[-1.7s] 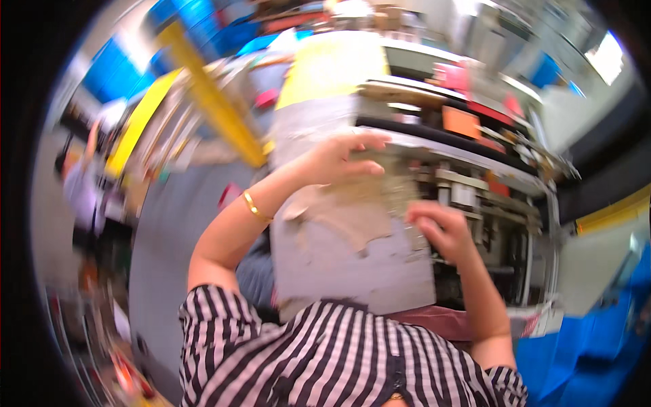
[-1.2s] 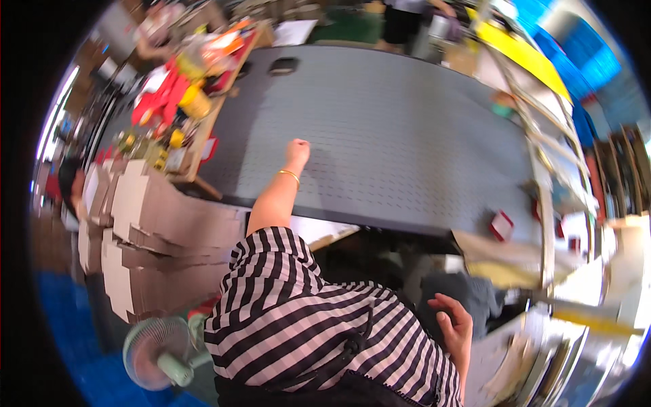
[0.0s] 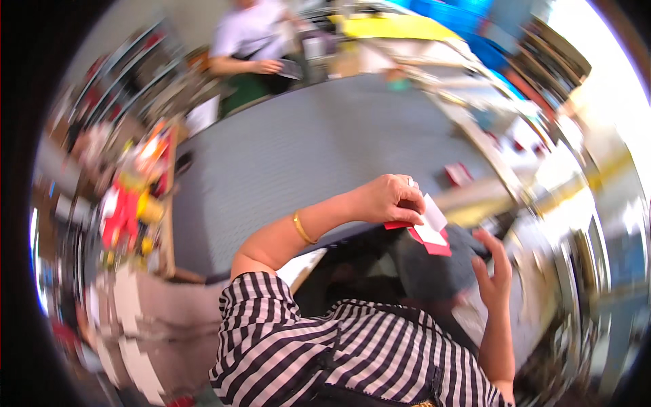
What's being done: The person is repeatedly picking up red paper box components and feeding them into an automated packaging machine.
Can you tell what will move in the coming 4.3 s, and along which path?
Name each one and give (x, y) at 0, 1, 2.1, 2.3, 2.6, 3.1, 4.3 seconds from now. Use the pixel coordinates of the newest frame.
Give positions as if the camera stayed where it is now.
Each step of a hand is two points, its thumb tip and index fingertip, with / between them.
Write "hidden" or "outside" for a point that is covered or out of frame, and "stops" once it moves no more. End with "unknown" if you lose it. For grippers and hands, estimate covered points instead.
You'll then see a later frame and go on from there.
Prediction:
red and white paper box piece: (427, 224) (596, 306) hidden hidden hidden hidden (472, 174)
left hand: (419, 219)/(419, 211) (611, 299)/(625, 276) (215, 232)/(213, 230) (195, 254)/(187, 251) (203, 252)/(194, 253) (313, 254)/(298, 241) (331, 279)/(329, 274)
right hand: (474, 260)/(481, 234) (614, 321)/(623, 311) (379, 262)/(375, 250) (352, 248)/(348, 237) (347, 261)/(338, 246) (436, 261)/(434, 246) outside

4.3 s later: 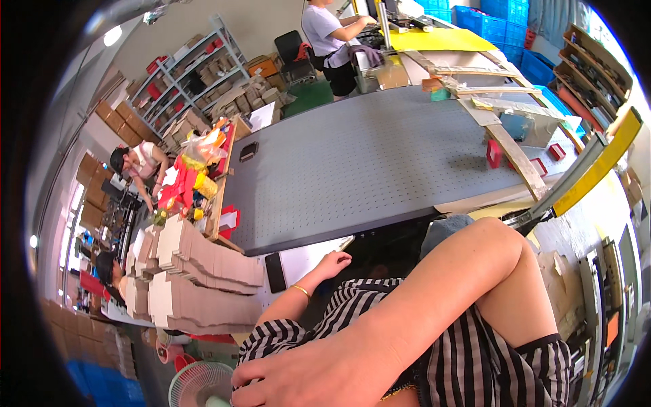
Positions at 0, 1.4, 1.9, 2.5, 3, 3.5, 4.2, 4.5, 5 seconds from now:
red and white paper box piece: (229, 221) (229, 221) (229, 221) (229, 221) (229, 221) (270, 178) (532, 334) (563, 375) (621, 325)
left hand: (350, 261)/(349, 258) (276, 290)/(281, 283) (356, 249)/(358, 256) (376, 241)/(372, 245) (290, 210)/(289, 210) (285, 207)/(284, 209) (540, 300)/(541, 290) (559, 341)/(562, 336) (624, 309)/(642, 287)
right hand: outside (439, 287)/(429, 287) (413, 274)/(411, 269) (424, 268)/(422, 279) (468, 208)/(469, 202) (483, 234)/(491, 226) (530, 322)/(550, 300) (542, 364)/(564, 338) (623, 334)/(635, 323)

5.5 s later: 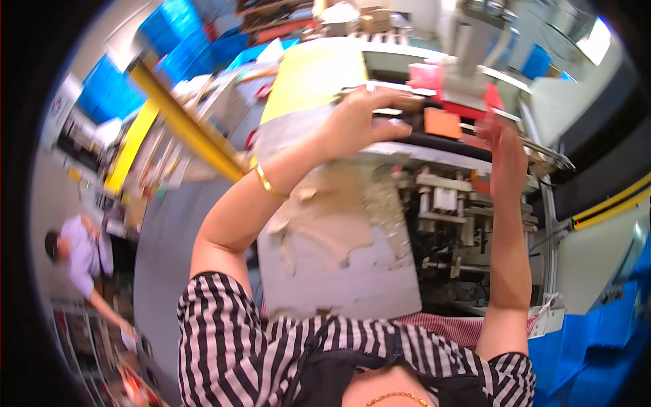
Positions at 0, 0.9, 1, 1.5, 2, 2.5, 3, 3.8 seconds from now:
red and white paper box piece: hidden (196, 405) (196, 405) (199, 396) (193, 277) (375, 283) (461, 115) (447, 116)
left hand: (404, 135)/(405, 95) (202, 375)/(202, 375) (206, 397)/(204, 398) (204, 398)/(206, 399) (183, 291)/(178, 287) (340, 314)/(345, 293) (453, 101)/(445, 52) (243, 262)/(235, 248)
right hand: (504, 132)/(486, 121) (260, 254)/(256, 236) (263, 244)/(266, 232) (280, 216)/(279, 197) (284, 298)/(272, 283) (386, 314)/(387, 256) (494, 113)/(498, 82) (327, 277)/(322, 270)

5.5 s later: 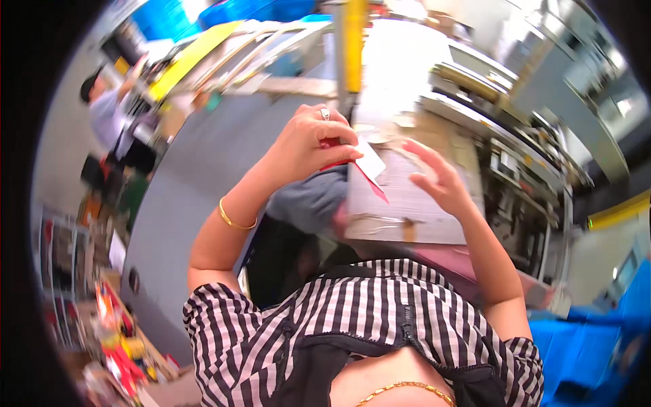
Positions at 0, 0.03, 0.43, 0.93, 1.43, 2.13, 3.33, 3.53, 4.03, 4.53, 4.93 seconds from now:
red and white paper box piece: (364, 163) (383, 164) (478, 173) (513, 95) (278, 121) stops
red and white paper box piece: hidden hidden hidden hidden (173, 352) (173, 352) (414, 219) (467, 229) (548, 97) stops
left hand: (353, 154)/(349, 143) (373, 157)/(370, 145) (463, 174)/(480, 151) (527, 75)/(537, 44) (333, 146)/(330, 118) (190, 343)/(189, 344) (399, 197)/(399, 179) (442, 216)/(452, 201) (521, 80)/(522, 47) (445, 133)/(454, 113) (185, 248)/(189, 248)
right hand: (408, 181)/(408, 150) (416, 181)/(418, 144) (503, 198)/(528, 148) (548, 91)/(556, 70) (435, 210)/(423, 205) (309, 161)/(313, 159) (428, 234)/(418, 181) (460, 252)/(470, 192) (545, 103)/(550, 79) (482, 182)/(475, 171) (301, 217)/(285, 202)

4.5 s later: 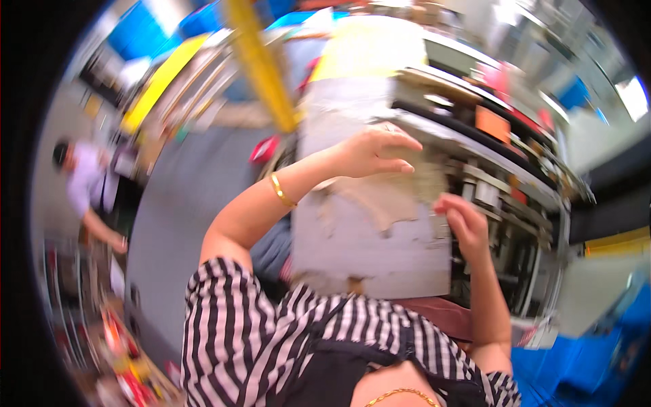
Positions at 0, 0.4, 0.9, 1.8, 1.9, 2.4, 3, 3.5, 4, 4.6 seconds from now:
red and white paper box piece: hidden (168, 367) (176, 359) (273, 203) (312, 200) (436, 179) (250, 145) stops
red and white paper box piece: hidden hidden hidden hidden hidden hidden hidden (167, 366) (165, 355) (148, 306)
left hand: (405, 168)/(415, 145) (183, 272)/(187, 271) (191, 363)/(186, 365) (227, 217)/(223, 205) (271, 213)/(269, 199) (443, 183)/(459, 162) (502, 101)/(503, 50) (201, 226)/(205, 226) (195, 359)/(193, 362) (173, 300)/(177, 301)
right hand: (448, 213)/(442, 201) (277, 251)/(262, 238) (304, 175)/(311, 171) (317, 214)/(311, 184) (337, 223)/(337, 177) (481, 200)/(505, 153) (572, 120)/(569, 100) (320, 261)/(316, 252) (210, 276)/(214, 266) (231, 293)/(222, 286)

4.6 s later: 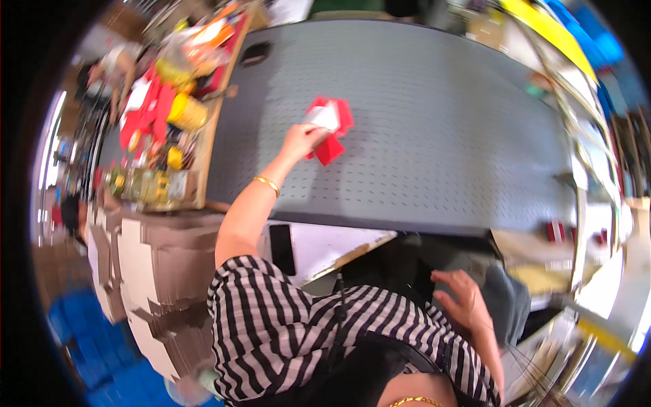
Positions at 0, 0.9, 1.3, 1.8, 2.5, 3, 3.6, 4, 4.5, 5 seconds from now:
red and white paper box piece: (327, 126) (508, 378) (558, 377) (541, 160) stops
red and white paper box piece: hidden hidden hidden hidden (224, 156) (232, 152) (546, 389) outside outside outside
left hand: (325, 130)/(323, 134) outside (569, 406)/(588, 400) (550, 375)/(563, 371) (240, 167)/(235, 164) (233, 160)/(231, 160) (545, 373)/(553, 368) outside (570, 406)/(587, 405) (553, 366)/(566, 358)
right hand: (437, 295)/(437, 274) outside outside outside/(514, 402) (462, 274)/(459, 258) (433, 281)/(430, 259) (526, 374)/(544, 362) outside outside outside/(503, 403)

